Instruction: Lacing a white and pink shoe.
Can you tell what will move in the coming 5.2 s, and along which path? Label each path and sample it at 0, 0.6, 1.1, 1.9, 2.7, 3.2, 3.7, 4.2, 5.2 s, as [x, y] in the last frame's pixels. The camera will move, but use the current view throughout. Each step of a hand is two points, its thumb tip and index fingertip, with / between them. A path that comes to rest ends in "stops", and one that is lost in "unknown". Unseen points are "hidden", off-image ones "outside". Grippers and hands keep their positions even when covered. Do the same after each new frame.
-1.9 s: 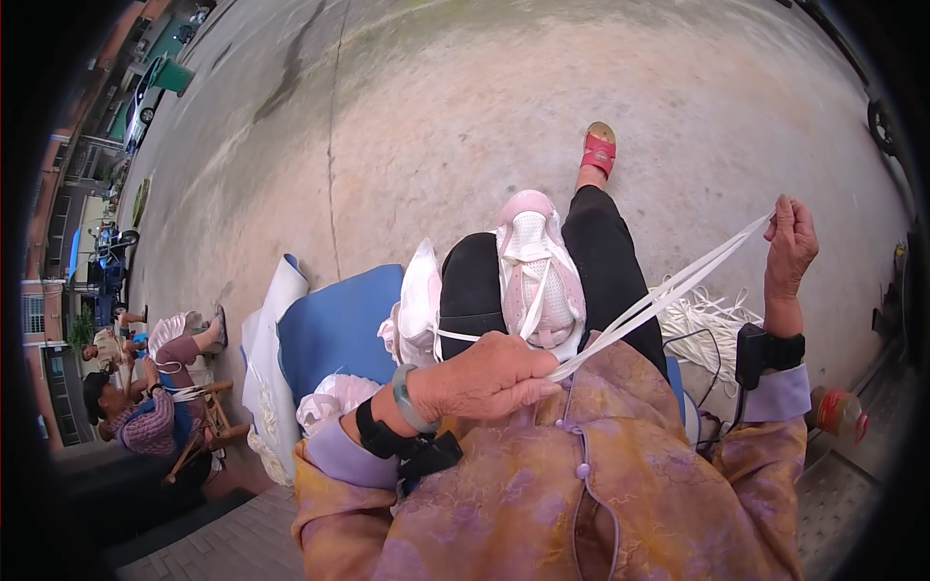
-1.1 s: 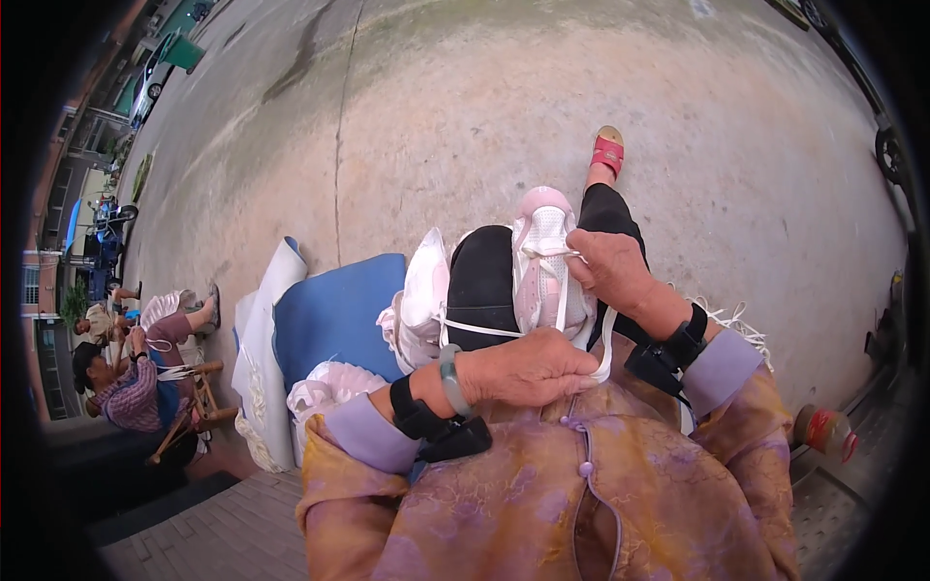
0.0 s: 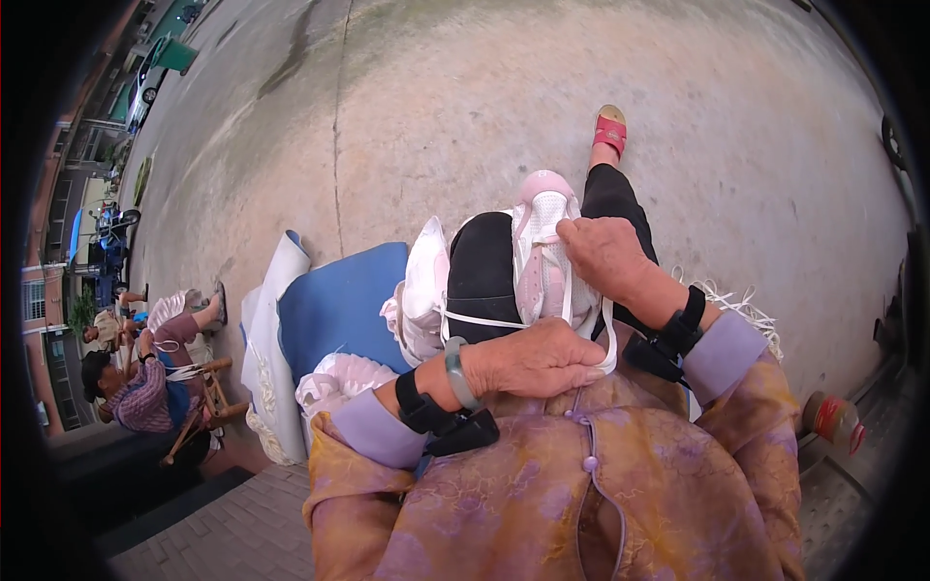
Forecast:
flat white shoelace: [567, 288] [567, 286] [563, 301] [578, 294] [583, 296] [546, 259] stops
left hand: [595, 377]/[577, 371] [607, 366]/[583, 372] [638, 425]/[609, 425] [652, 439]/[648, 425] [595, 438]/[625, 420] [397, 295]/[390, 293] [543, 308]/[530, 250] [537, 298]/[522, 245] [528, 268]/[519, 265]
right hand: [572, 246]/[570, 236] [547, 222]/[567, 213] [543, 226]/[560, 218] [577, 292]/[569, 296] [606, 297]/[600, 299] [688, 266]/[679, 251] [581, 302]/[585, 234] [587, 290]/[582, 252] [587, 292]/[597, 271]

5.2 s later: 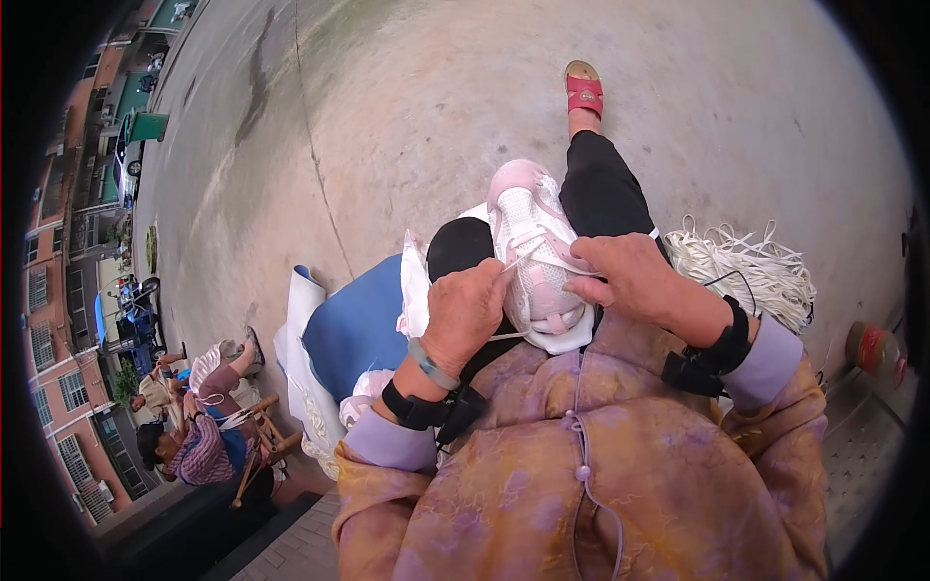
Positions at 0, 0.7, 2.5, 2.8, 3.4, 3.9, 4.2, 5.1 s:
flat white shoelace: [532, 251] [530, 249] [477, 267] [466, 260] [521, 247] [534, 243] [540, 238] [535, 244]
left hand: [509, 275]/[500, 272] [460, 294]/[447, 319] [286, 382]/[282, 382] [243, 363]/[242, 368] [471, 279]/[487, 305] [548, 268]/[547, 285] [539, 252]/[543, 261] [498, 262]/[502, 268]
right hand: [576, 287]/[584, 262] [597, 262]/[593, 256] unknown

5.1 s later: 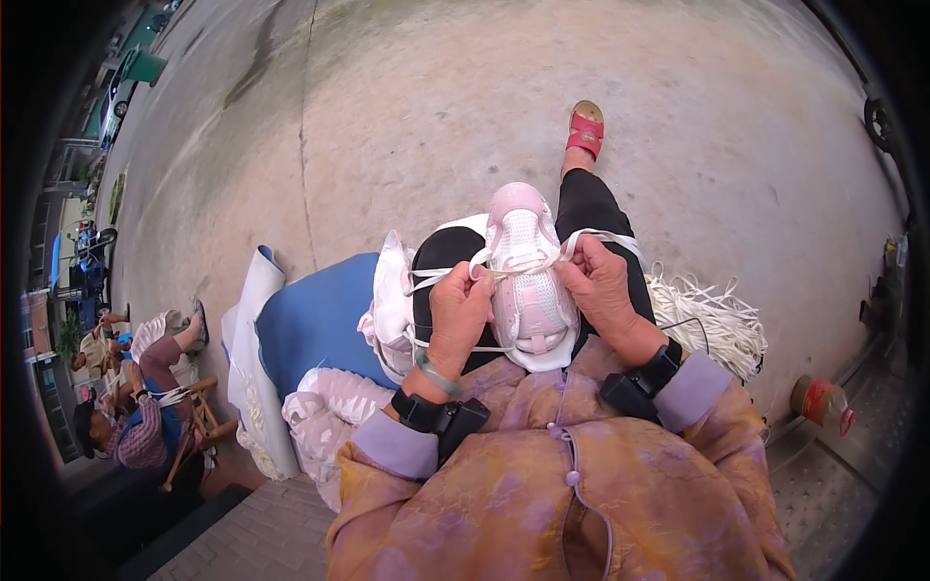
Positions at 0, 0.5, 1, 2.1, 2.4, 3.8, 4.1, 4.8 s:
flat white shoelace: [525, 266] [525, 264] [525, 263] [514, 266] [532, 271] [529, 268] [530, 272] [544, 262]
left hand: [489, 277]/[491, 283] [495, 277]/[491, 282] [502, 279]/[481, 263] [495, 299]/[498, 264] [498, 303]/[497, 270] [493, 250]/[503, 270] [501, 261]/[506, 266] [535, 285]/[536, 274]
right hand: [560, 264]/[568, 259] [573, 272]/[578, 273] [572, 278]/[572, 273] [530, 292]/[528, 288] [698, 298]/[699, 300] [565, 287]/[569, 283] [643, 284]/[647, 296] [549, 314]/[557, 254]

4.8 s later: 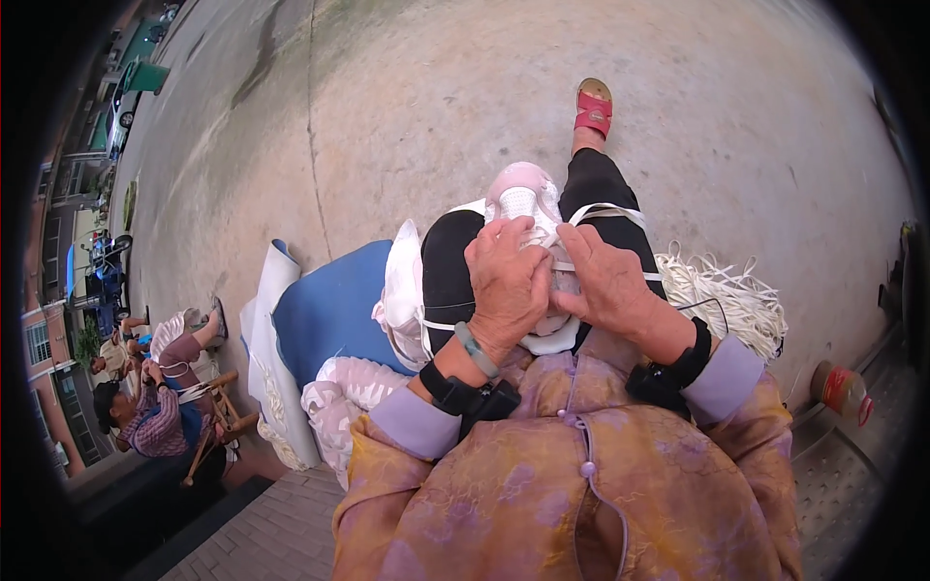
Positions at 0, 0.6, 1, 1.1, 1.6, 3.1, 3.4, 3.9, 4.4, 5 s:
flat white shoelace: [552, 240] [558, 236] [556, 235] [556, 237] [553, 246] [532, 254] stops
left hand: [543, 264]/[544, 253] [543, 265]/[543, 249] [552, 262]/[549, 245] [554, 260]/[549, 243] [525, 269]/[524, 266] [514, 273]/[502, 268] [509, 273]/[498, 278] [454, 337]/[443, 346] [423, 338]/[417, 342] [389, 327]/[387, 322]
right hand: [559, 294]/[565, 231] [572, 281]/[578, 249] [572, 276]/[576, 251] [572, 275]/[573, 251] [578, 282]/[585, 224] [556, 246]/[579, 259] [558, 244]/[585, 257] [558, 231]/[563, 245] [574, 270]/[574, 262] [618, 273]/[616, 265]

